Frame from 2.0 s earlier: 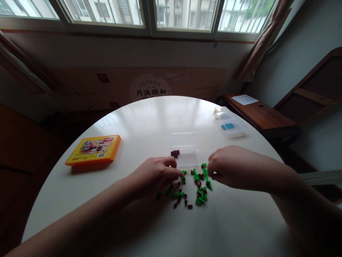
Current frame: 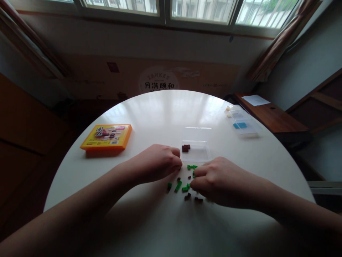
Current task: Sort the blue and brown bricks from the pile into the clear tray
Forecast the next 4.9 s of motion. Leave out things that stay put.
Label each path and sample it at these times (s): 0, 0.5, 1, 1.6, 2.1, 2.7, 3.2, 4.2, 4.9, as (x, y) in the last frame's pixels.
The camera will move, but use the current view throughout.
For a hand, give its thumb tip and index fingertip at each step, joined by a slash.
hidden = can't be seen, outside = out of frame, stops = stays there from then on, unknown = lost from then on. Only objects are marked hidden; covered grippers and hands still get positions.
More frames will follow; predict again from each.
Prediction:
small brown brick: (189, 195) (193, 175) (196, 157) (196, 154) (196, 155) (196, 155) (196, 155) (190, 150) (189, 150)
small brown brick: (168, 190) (168, 190) (167, 189) (165, 188) (166, 174) (168, 161) (170, 161) (171, 165) (171, 165)
left hand: (175, 166)/(173, 173) (167, 180)/(168, 187) (163, 187)/(162, 196) (160, 184)/(160, 188) (161, 184)/(162, 191) (165, 162)/(168, 168) (166, 161)/(170, 165) (168, 165)/(169, 169) (168, 165)/(169, 169)
right hand: (201, 187)/(207, 195) (195, 194)/(202, 200) (199, 160)/(198, 162) (198, 152)/(195, 154) (203, 145)/(200, 147) (202, 151)/(196, 152) (204, 153)/(196, 157) (200, 151)/(191, 154) (199, 151)/(191, 154)

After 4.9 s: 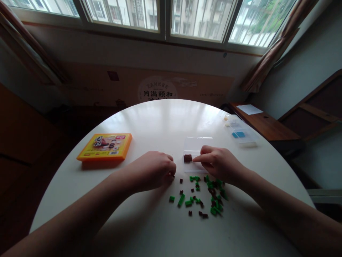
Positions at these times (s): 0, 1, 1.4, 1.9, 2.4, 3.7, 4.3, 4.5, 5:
small brown brick: (192, 191) (192, 191) (192, 191) (192, 191) (192, 191) (196, 164) (197, 165) (196, 164) (193, 162)
left hand: (170, 176)/(171, 181) (170, 175)/(171, 180) (170, 177)/(171, 181) (171, 178)/(170, 181) (171, 177)/(171, 181) (179, 170)/(179, 165) (178, 170)/(176, 167) stops
right hand: (202, 161)/(193, 164) (201, 161)/(193, 162) (203, 160)/(197, 162) (201, 190)/(205, 196) (196, 189)/(201, 196) (202, 165)/(197, 167) (199, 164)/(196, 167) (199, 164)/(196, 166) (196, 163)/(195, 164)

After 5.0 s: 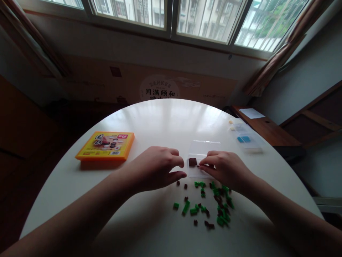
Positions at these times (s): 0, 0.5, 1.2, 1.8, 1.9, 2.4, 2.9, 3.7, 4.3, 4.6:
small brown brick: (186, 186) (186, 186) (186, 186) (186, 186) (186, 186) (186, 187) (192, 177) (200, 163) (199, 160) (198, 159)
left hand: (183, 175)/(180, 172) (183, 174)/(179, 172) (183, 173)/(179, 171) (175, 182)/(180, 183) (175, 182)/(180, 182) (174, 183)/(178, 186) (173, 180)/(178, 185) stops
right hand: (202, 167)/(200, 168) (201, 166)/(199, 168) (200, 166)/(198, 167) (195, 188)/(192, 192) (193, 187)/(192, 192) (191, 188)/(197, 195) (192, 191)/(198, 198) (205, 164)/(201, 165) stops

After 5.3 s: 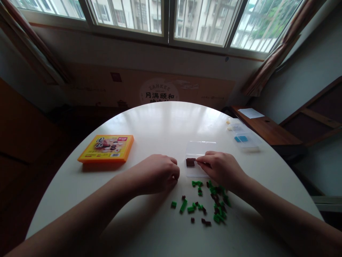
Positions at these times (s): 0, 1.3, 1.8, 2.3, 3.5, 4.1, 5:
small brown brick: hidden hidden hidden (194, 179) (190, 164) stops
left hand: (173, 180)/(174, 185) (173, 179)/(174, 184) (174, 179)/(175, 183) (193, 181)/(194, 181) (187, 167)/(193, 166) (186, 171)/(195, 166) (187, 167)/(193, 165)
right hand: (200, 163)/(196, 164) (201, 162)/(197, 163) (203, 169)/(197, 168) (207, 178)/(200, 175) (210, 160)/(207, 162) (206, 163)/(203, 164) (204, 163)/(203, 163)

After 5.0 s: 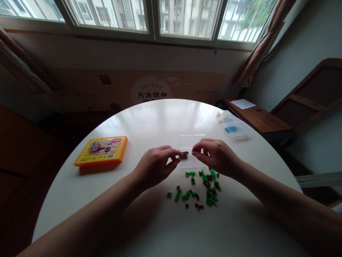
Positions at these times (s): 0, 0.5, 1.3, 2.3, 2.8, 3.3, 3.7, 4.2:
small brown brick: (181, 157) (187, 161) (192, 155) (190, 153) stops
left hand: (178, 160)/(183, 158) (186, 164)/(187, 164) (179, 162)/(177, 158) (180, 168)/(175, 164) stops
right hand: (194, 155)/(193, 155) (190, 167)/(188, 164) (196, 156)/(191, 158) (195, 155)/(191, 158) (194, 155)/(189, 157) stops

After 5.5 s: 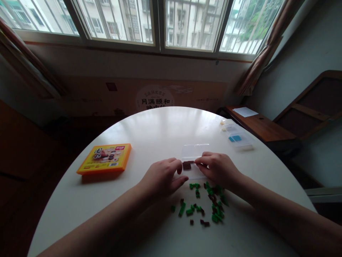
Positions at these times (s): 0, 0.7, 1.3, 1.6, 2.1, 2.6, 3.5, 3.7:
left hand: (186, 178)/(179, 175) (184, 183)/(173, 185) (186, 184)/(174, 186) (184, 183)/(173, 184) (184, 183)/(173, 184) (185, 184)/(175, 186) (204, 207)/(206, 206) (201, 202)/(201, 204)
right hand: (200, 165)/(194, 165) (227, 197)/(222, 207) (221, 199)/(219, 209) (232, 211)/(229, 224) (232, 210)/(224, 219) (230, 206)/(226, 216) (228, 201)/(224, 210) (230, 198)/(226, 208)

